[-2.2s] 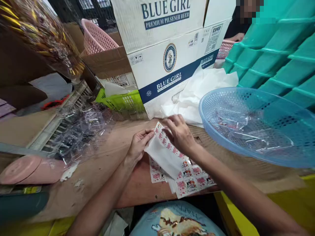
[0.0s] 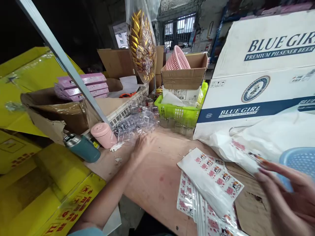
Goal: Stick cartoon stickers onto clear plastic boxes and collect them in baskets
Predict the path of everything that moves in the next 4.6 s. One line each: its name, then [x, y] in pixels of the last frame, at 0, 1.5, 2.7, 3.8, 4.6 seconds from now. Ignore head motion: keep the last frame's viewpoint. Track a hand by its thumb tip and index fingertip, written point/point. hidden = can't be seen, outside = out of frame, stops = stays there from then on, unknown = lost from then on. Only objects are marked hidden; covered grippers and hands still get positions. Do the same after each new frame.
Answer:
clear plastic box: hidden [198, 167] [199, 167] [198, 168] outside
cartoon sticker: [247, 151] [200, 170] [202, 172] [201, 171] hidden
left hand: [161, 138]/[158, 140] [202, 175]/[207, 174] [196, 166]/[202, 168] [198, 168]/[201, 170] [200, 164]/[196, 152]
right hand: [252, 178]/[261, 163] [230, 225]/[212, 180] [218, 207]/[207, 178] [206, 201]/[208, 176] outside

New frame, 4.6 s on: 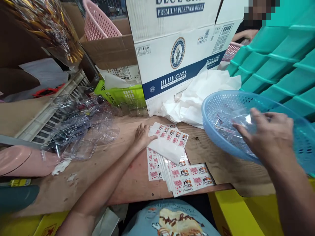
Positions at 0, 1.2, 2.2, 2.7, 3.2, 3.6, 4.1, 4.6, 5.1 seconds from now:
partly used sticker sheet: [168, 142] [168, 126] [158, 126] [149, 125] stops
clear plastic box: hidden hidden hidden hidden hidden [151, 137] [149, 148] [151, 142] [157, 144]
clear plastic box: hidden hidden hidden hidden hidden [155, 134] [159, 145] [173, 143] [187, 140]
cartoon sticker: hidden hidden [175, 126] [183, 106] [150, 118] [163, 120] [170, 109] [166, 126] [159, 146]
left hand: [158, 136]/[153, 128] [156, 132]/[155, 128] [163, 142]/[165, 126] [117, 134]/[124, 128] [122, 133]/[126, 134] [145, 155]/[149, 149] [141, 140]/[146, 143] [153, 147]/[154, 140] [163, 152]/[163, 146]
right hand: [233, 122]/[251, 108] [180, 120]/[177, 120] [184, 131]/[182, 131] [178, 141]/[188, 112] [159, 152]/[161, 127] [151, 147]/[166, 122] [160, 164]/[172, 118] [178, 164]/[173, 130] [186, 164]/[166, 148]

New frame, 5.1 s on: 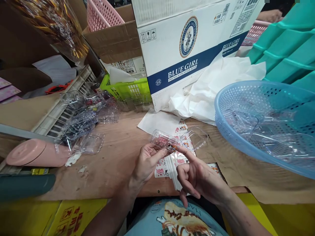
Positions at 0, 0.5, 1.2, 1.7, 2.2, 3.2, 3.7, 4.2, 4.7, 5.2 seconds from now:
clear plastic box: [164, 141] [164, 140] [162, 141] [162, 142] [162, 142] [165, 142] [164, 144] [162, 143] [165, 146] [167, 148]
cartoon sticker: [166, 144] [165, 143] [164, 143] [162, 143] [162, 142] [167, 143] [168, 145] [168, 146] [168, 147] [169, 150]
left hand: [170, 150]/[170, 144] [170, 149]/[171, 142] [168, 149]/[169, 142] [166, 149]/[166, 140] [166, 149]/[166, 144] [166, 147]/[167, 144] [164, 143]/[168, 141] [165, 145]/[168, 140] [165, 145]/[169, 146] [165, 148]/[170, 146]
right hand: [197, 165]/[174, 146] [191, 161]/[172, 146] [180, 163]/[171, 145] [162, 174]/[169, 143] [170, 166]/[169, 144] [190, 144]/[172, 145] [182, 150]/[169, 144] [178, 152]/[169, 144] [176, 149]/[175, 152] [174, 151]/[179, 159]

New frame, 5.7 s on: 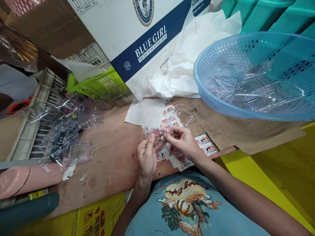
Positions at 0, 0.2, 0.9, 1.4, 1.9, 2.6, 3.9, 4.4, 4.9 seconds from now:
partly used sticker sheet: [145, 112] [145, 112] [145, 112] [145, 112] [145, 112] [148, 114] [148, 133] [142, 128] [148, 126]
clear plastic box: [155, 134] [155, 134] [154, 137] [156, 138] [248, 78] hidden hidden hidden hidden
left hand: [155, 135]/[159, 136] [152, 134]/[157, 134] [148, 136]/[153, 135] [161, 139]/[161, 135] [185, 130]/[182, 130] [129, 119]/[128, 122] [129, 143]/[132, 136] [134, 140]/[137, 139] [139, 139]/[139, 136]
right hand: [162, 136]/[170, 141] [162, 136]/[170, 140] [165, 133]/[171, 134] [165, 137]/[160, 128] [234, 95]/[251, 61] [168, 131]/[162, 116] [146, 106]/[157, 107] [140, 140]/[134, 139] [142, 132]/[143, 131]

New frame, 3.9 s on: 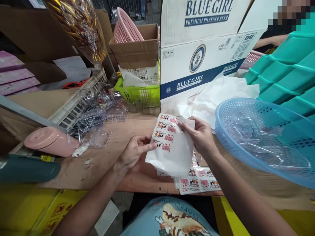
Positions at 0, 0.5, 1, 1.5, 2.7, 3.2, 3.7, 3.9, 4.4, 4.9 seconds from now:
partly used sticker sheet: [170, 144] [163, 139] [167, 140] [163, 142] [143, 141] stops
clear plastic box: [209, 141] [209, 141] [209, 141] hidden [198, 147] [188, 145] [183, 147] [183, 146] [183, 146] [181, 147]
cartoon sticker: hidden hidden hidden [182, 127] [202, 127] [199, 120] [185, 148] [184, 149] stops
left hand: [156, 146]/[157, 141] [157, 146]/[158, 146] [160, 147]/[159, 145] [154, 140]/[151, 135] [191, 152]/[188, 139] [183, 144]/[184, 144] [185, 152]/[183, 144] [186, 152]/[186, 145] [186, 154]/[186, 147] [184, 155]/[184, 146]
right hand: [180, 123]/[186, 128] [162, 147]/[158, 144] [165, 142]/[166, 141] [186, 126]/[184, 129] [194, 156]/[207, 132] [185, 150]/[201, 126] [201, 163]/[190, 153] [198, 164]/[188, 154] [195, 162]/[185, 153] [193, 159]/[184, 154]

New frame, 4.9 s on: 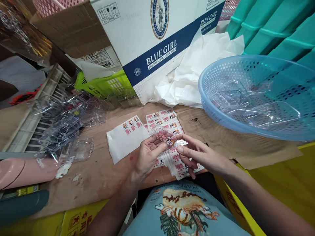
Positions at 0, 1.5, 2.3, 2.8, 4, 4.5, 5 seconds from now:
partly used sticker sheet: [127, 138] [127, 138] [127, 136] [138, 143] [166, 133] [171, 128] [171, 128]
clear plastic box: [163, 138] [165, 138] [271, 95] [266, 90] [266, 90] [266, 90] hidden
cartoon sticker: [166, 140] [166, 138] [219, 113] [270, 89] [270, 89] [270, 89] hidden
cartoon sticker: hidden hidden hidden hidden [165, 120] [166, 121] [180, 111]
left hand: [169, 144]/[168, 134] [161, 136]/[164, 137] [139, 139]/[134, 129] [140, 150]/[131, 135] [163, 122]/[174, 130] [169, 141]/[172, 121] [81, 150]/[64, 141]
right hand: [177, 148]/[170, 142] [169, 150]/[172, 131] [255, 103]/[291, 76] unknown

